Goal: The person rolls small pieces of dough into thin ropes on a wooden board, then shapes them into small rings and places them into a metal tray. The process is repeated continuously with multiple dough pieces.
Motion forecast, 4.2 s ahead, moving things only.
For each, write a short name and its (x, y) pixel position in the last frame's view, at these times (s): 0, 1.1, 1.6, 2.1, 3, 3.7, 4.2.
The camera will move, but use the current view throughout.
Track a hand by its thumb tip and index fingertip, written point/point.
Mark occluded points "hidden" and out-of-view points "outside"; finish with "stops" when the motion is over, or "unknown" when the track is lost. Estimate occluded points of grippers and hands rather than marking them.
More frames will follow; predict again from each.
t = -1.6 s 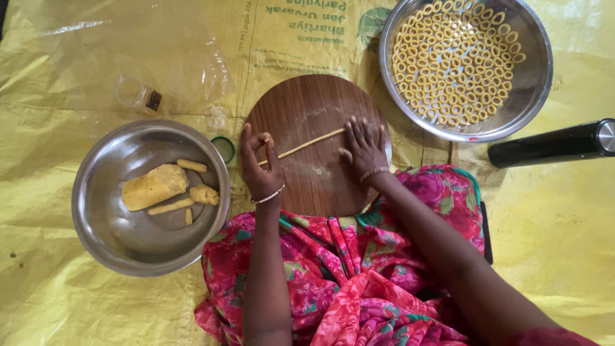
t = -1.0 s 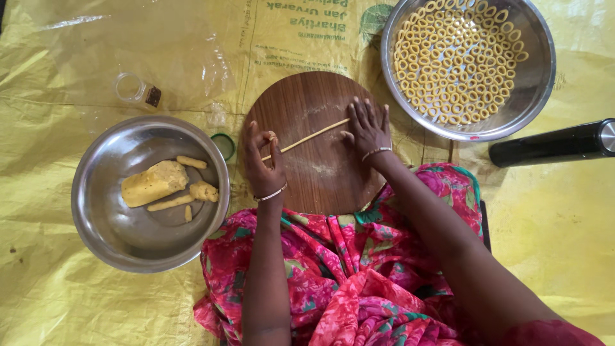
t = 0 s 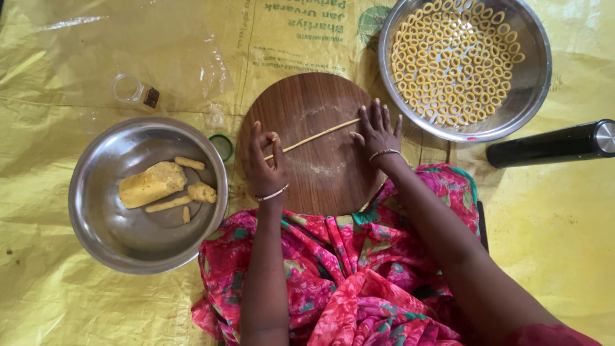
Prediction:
thin yellow dough rope: (315, 136) (304, 144) (307, 144) (299, 146) (317, 138) (335, 132) (311, 142)
left hand: (277, 140)/(256, 123) (290, 125)/(264, 99) (306, 122)/(278, 93) (300, 152)/(309, 151) (303, 145)/(301, 140) (299, 142)/(304, 140) (304, 147)/(306, 143)
right hand: (353, 135)/(363, 108) (316, 137)/(310, 121) (313, 132)/(311, 122) (321, 153)/(316, 146) (316, 152)/(314, 147) (313, 150)/(314, 144) (317, 146)/(309, 139)

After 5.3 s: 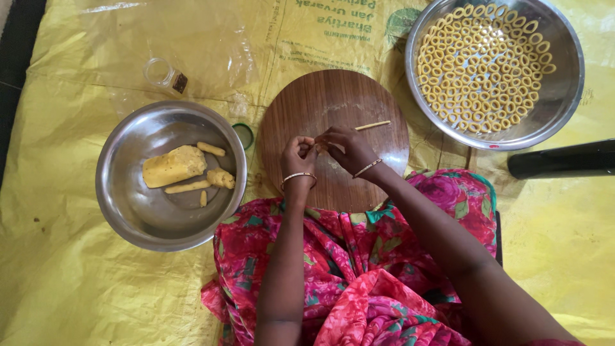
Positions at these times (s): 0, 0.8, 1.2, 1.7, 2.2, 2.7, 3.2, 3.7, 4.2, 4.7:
thin yellow dough rope: (359, 128) (361, 127) (359, 128) (370, 124) (373, 124) (372, 124) (371, 125) (323, 138) stops
small yellow dough ring: hidden (314, 141) (317, 140) (320, 138) (321, 139) (320, 138) (319, 138) (299, 133) (314, 123) (314, 123)
left hand: (319, 145)/(313, 142) (308, 139)/(306, 134) (312, 136)/(310, 132) (314, 137)/(315, 133) (309, 137)/(312, 130) (312, 137)/(309, 127) (311, 136)/(305, 124) (299, 132)/(294, 124) (306, 130)/(304, 127) (318, 147)/(315, 146)
right hand: (326, 148)/(318, 140) (331, 140)/(327, 130) (324, 139)/(323, 135) (325, 135)/(324, 131) (328, 133)/(325, 132) (326, 133)/(324, 131) (326, 134)/(324, 131) (330, 130)/(328, 121) (339, 131)/(339, 124) (346, 147)/(343, 141)

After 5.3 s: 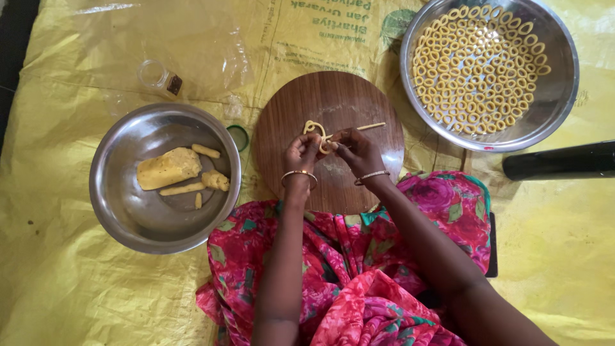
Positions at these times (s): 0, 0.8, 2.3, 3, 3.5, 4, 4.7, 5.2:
thin yellow dough rope: (329, 136) (330, 136) (361, 128) (326, 135) (325, 136) (325, 136) (326, 138) (332, 135)
left hand: (317, 137)/(318, 135) (323, 145)/(323, 137) (311, 138)/(311, 133) (312, 139)/(313, 134) (314, 139)/(312, 130) (312, 139)/(311, 130) (311, 157)/(314, 153) (305, 138)/(314, 143)
right hand: (335, 146)/(336, 139) (338, 138)/(331, 129) (324, 138)/(324, 135) (327, 138)/(327, 135) (326, 139)/(327, 133) (327, 139)/(325, 137) (333, 119)/(332, 112) (318, 130)/(317, 119)

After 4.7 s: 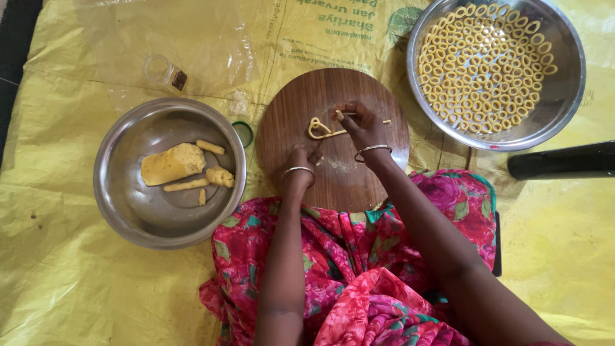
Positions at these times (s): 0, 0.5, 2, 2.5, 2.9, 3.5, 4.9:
thin yellow dough rope: (332, 135) (338, 132) (365, 125) (363, 126) (367, 125) (362, 126) (372, 124)
left hand: (316, 155)/(318, 150) (310, 135)/(319, 140) (321, 136)/(323, 130) (324, 140)/(315, 131) (318, 140)/(315, 130) (312, 131)/(314, 130) (317, 135)/(319, 130)
right hand: (339, 116)/(338, 109) (324, 126)/(324, 116) (330, 140)/(331, 131) (328, 143)/(321, 132) (328, 142)/(325, 133) (324, 137)/(325, 130) (327, 134)/(326, 129)

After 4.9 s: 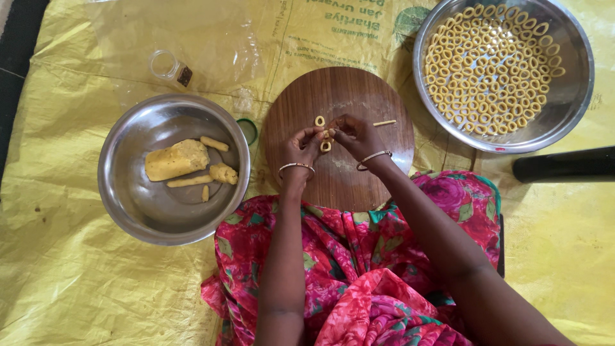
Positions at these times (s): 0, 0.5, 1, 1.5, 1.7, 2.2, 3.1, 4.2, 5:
thin yellow dough rope: (377, 124) (379, 123) (339, 132) (336, 133) (341, 130) (369, 126) (372, 125) (371, 125) (381, 123)
left hand: (321, 134)/(323, 129) (317, 134)/(313, 125) (307, 146)/(303, 142) (316, 135)/(322, 134) (321, 134)/(325, 125) (321, 134)/(323, 131) (331, 140)/(330, 135) (319, 128)/(319, 124) (318, 129)/(322, 125)
right hand: (331, 133)/(331, 128) (332, 128)/(332, 122) (342, 107)/(341, 100) (344, 140)/(341, 131) (341, 136)/(342, 128) (340, 138)/(339, 135) (342, 134)/(335, 126) (341, 133)/(336, 128) (339, 133)/(338, 130)

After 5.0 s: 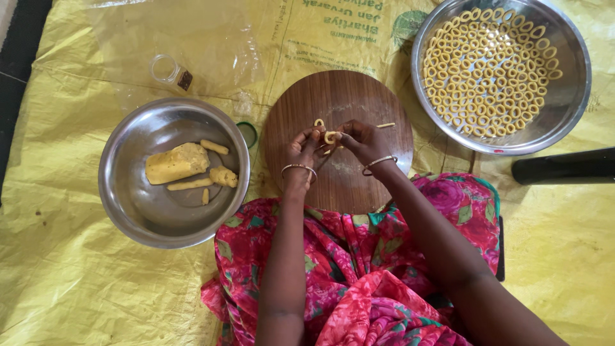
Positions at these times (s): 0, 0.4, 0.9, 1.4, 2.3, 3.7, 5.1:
thin yellow dough rope: (381, 126) (377, 127) (379, 126) (350, 134) (374, 131) (379, 133) (384, 133)
small yellow dough ring: (330, 137) (327, 139) (329, 137) (339, 157) (358, 191) stops
left hand: (317, 132)/(321, 129) (320, 132)/(318, 125) (322, 133)/(317, 121) (341, 155)/(340, 148) (329, 136)/(331, 127) (335, 145)/(332, 132) (328, 136)/(329, 133)
right hand: (339, 136)/(338, 133) (337, 139)/(338, 134) (337, 137)/(339, 130) (353, 113)/(350, 107) (347, 140)/(343, 134) (341, 142)/(340, 134) (337, 138)/(339, 130)

